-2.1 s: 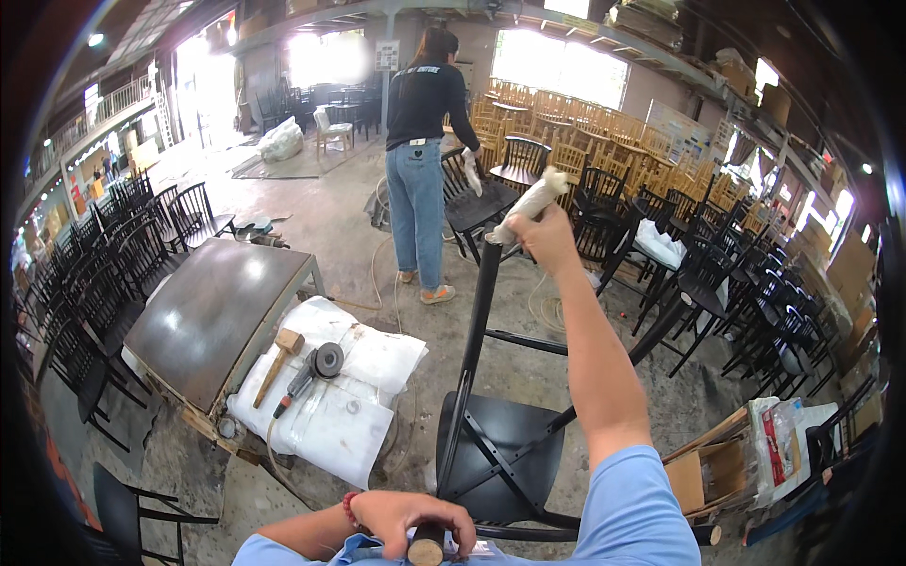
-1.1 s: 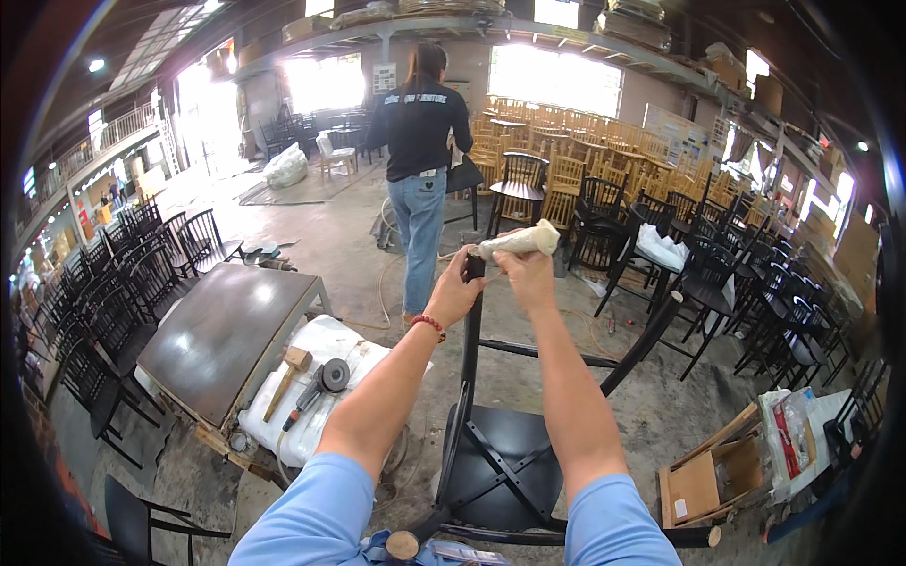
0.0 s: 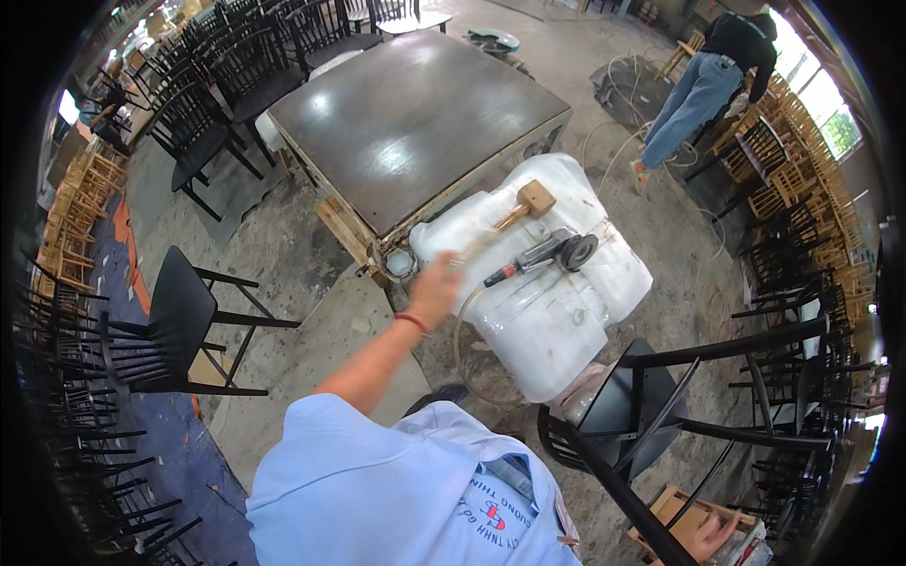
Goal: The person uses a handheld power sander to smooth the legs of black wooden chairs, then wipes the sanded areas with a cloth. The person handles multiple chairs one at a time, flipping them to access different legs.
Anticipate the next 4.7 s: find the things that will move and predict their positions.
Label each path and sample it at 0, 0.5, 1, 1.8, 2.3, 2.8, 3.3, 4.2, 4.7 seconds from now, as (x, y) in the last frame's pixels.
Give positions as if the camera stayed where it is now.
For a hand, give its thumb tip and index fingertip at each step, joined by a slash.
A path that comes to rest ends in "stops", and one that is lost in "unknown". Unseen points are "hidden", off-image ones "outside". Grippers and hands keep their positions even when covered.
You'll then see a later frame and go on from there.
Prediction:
black wooden spindle-back chair: (644, 410) (644, 410) (644, 410) (641, 445) (651, 565) outside outside hidden hidden
black wooden spindle-back chair: (184, 325) (184, 325) (184, 325) (184, 325) (184, 325) (184, 325) (184, 325) (184, 325) (167, 346)
cream wrapped tube-shaped tool: (474, 248) (395, 251) (413, 296) hidden hidden hidden hidden hidden hidden
left hand: (463, 278)/(457, 259) (394, 266)/(376, 248) (493, 437)/(483, 430) (721, 518)/(722, 513) unknown
right hand: (721, 512)/(738, 505) outside outside outside outside unknown

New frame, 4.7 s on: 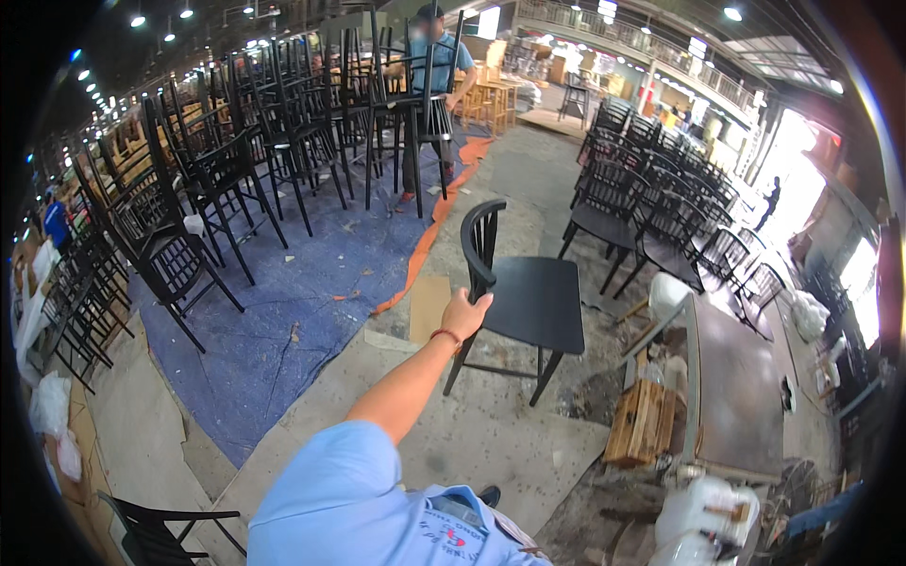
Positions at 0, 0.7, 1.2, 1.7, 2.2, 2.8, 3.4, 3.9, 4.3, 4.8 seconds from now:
black wooden spindle-back chair: (521, 304) (514, 294) (514, 294) (517, 291) (504, 292) (560, 243) (757, 215) (781, 251) (809, 283) (833, 299)
left hand: (490, 299)/(464, 298) (440, 270)/(439, 267) (412, 342)/(393, 348) (472, 245)/(446, 239) (430, 265)/(412, 260) (490, 163)/(485, 164) (756, 95)/(753, 87) (830, 194)/(832, 188) (735, 198)/(742, 203) (758, 196)/(759, 201)
right hand: (544, 550)/(541, 549) (587, 386)/(584, 390) (601, 355)/(596, 358) (568, 317)/(567, 326) (552, 297)/(550, 300) (606, 277)/(600, 280) (710, 307)/(718, 302) (739, 292)/(751, 295) (796, 298)/(799, 303) (844, 306)/(843, 310)

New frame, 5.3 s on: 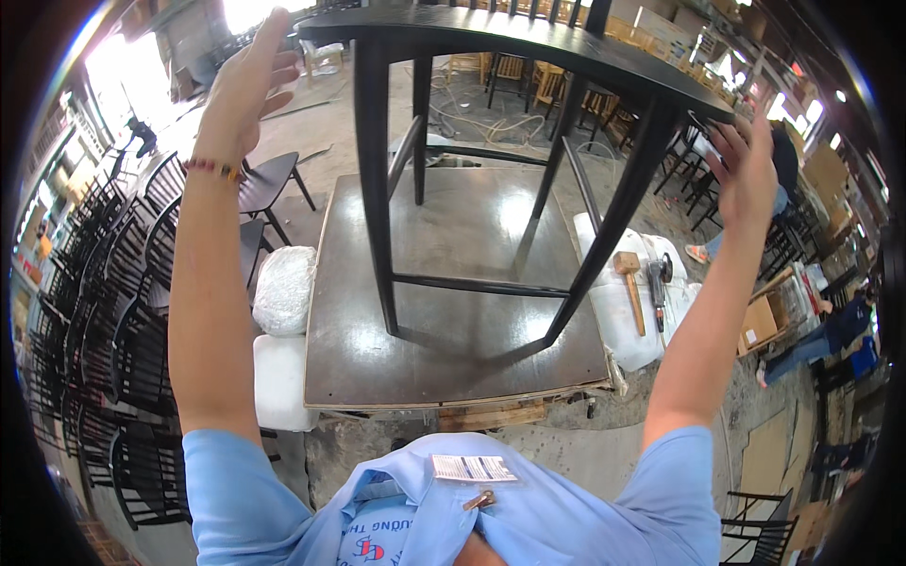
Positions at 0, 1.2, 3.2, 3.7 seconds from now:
black wooden spindle-back chair: (510, 99) (458, 100) (486, 178) (453, 112)
left hand: (287, 16)/(296, 45) (272, 24)/(283, 45) (300, 27)/(300, 15) (355, 1)/(352, 0)
right hand: (746, 104)/(716, 108) (677, 63)/(667, 79) (533, 320)/(553, 300) (522, 242)/(525, 244)

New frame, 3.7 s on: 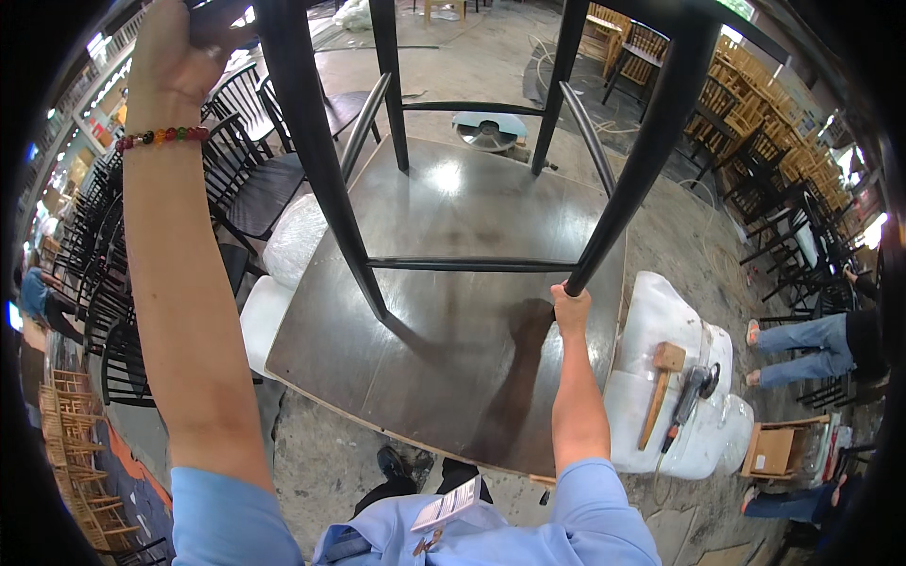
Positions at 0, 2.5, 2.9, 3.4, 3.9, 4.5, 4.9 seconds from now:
black wooden spindle-back chair: (474, 99) hidden (510, 72) (561, 299) (600, 484) outside (681, 508)
right hand: (557, 285)/(559, 288) (502, 486)/(540, 486) (642, 513)/(659, 501) unknown

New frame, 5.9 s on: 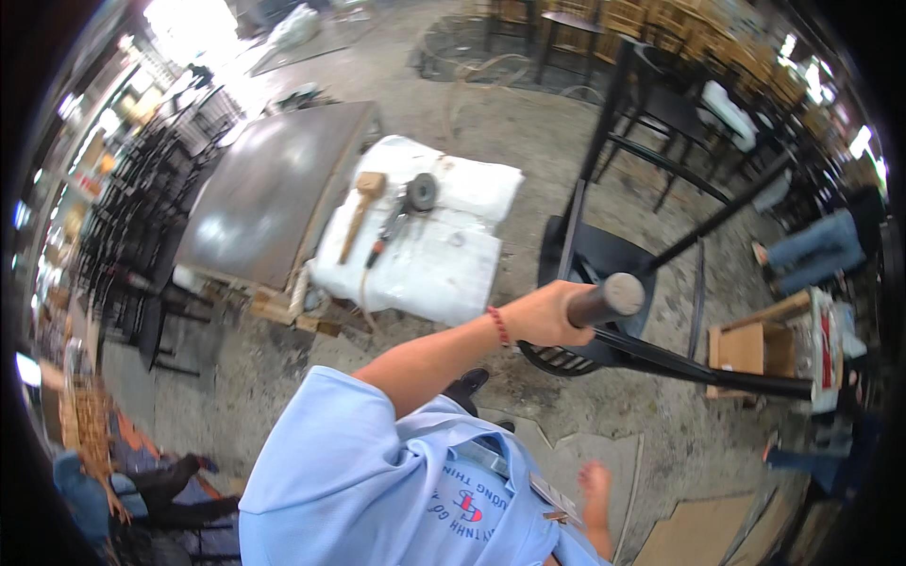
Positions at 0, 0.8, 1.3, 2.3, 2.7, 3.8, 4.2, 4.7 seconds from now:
black wooden spindle-back chair: (609, 283) (601, 279) (601, 279) (598, 265) (599, 271) stops
handheld power disc sander: (401, 212) (403, 209) (452, 350) (737, 490) (657, 398) (723, 380) (724, 388) (664, 398)
left hand: (593, 338)/(592, 322) (393, 239)/(390, 243) (421, 356)/(419, 355) (628, 355)/(631, 312) (626, 367)/(632, 333) (623, 374)/(633, 342) stops
right hand: (589, 459)/(583, 460) (516, 495)/(511, 497) (506, 418)/(501, 408) (704, 533)/(762, 474) (636, 448)/(696, 396) (694, 424)/(746, 384) (687, 432)/(743, 394) (654, 444)/(714, 407)

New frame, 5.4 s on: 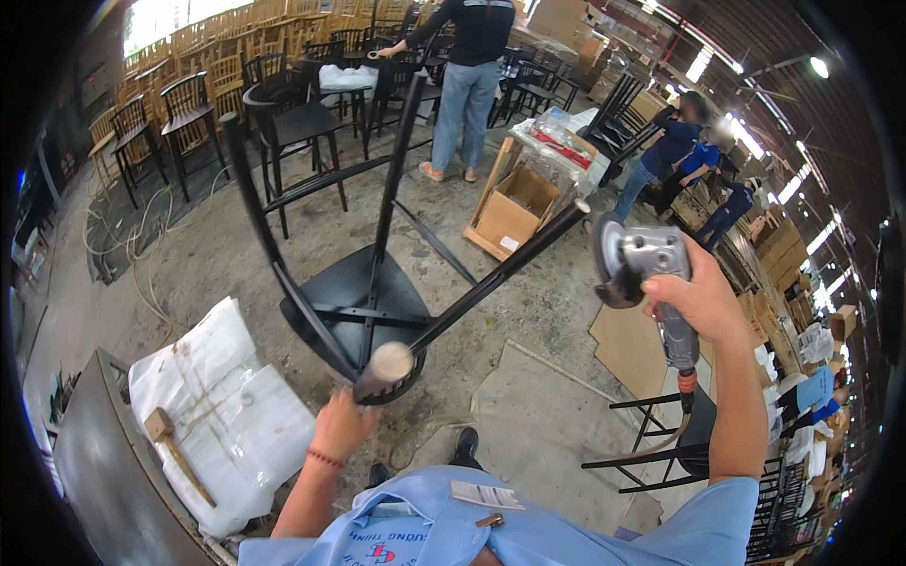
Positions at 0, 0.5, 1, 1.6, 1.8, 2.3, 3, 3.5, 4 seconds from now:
black wooden spindle-back chair: (357, 304) (432, 271) (437, 258) (484, 276) (535, 275) (493, 246) (462, 226) (406, 250) (358, 243)
handheld power disc sander: (651, 276) (624, 217) (614, 205) (620, 204) (647, 211) (640, 195) (621, 216) (595, 144) (469, 69)
left hand: (377, 412)/(349, 395) (563, 240)/(550, 216) (564, 242)/(552, 231) (547, 235)/(538, 230) (573, 215)/(561, 218) (555, 218)/(557, 230) (563, 205)/(569, 222) (487, 187)/(483, 189) (429, 103)/(418, 104)
right hand: (648, 286)/(650, 249) (634, 229)/(623, 209) (630, 219)/(620, 199) (627, 220)/(622, 201) (648, 218)/(646, 204) (642, 210)/(644, 185) (634, 243)/(623, 204) (602, 155)/(595, 134) (463, 70)/(462, 68)

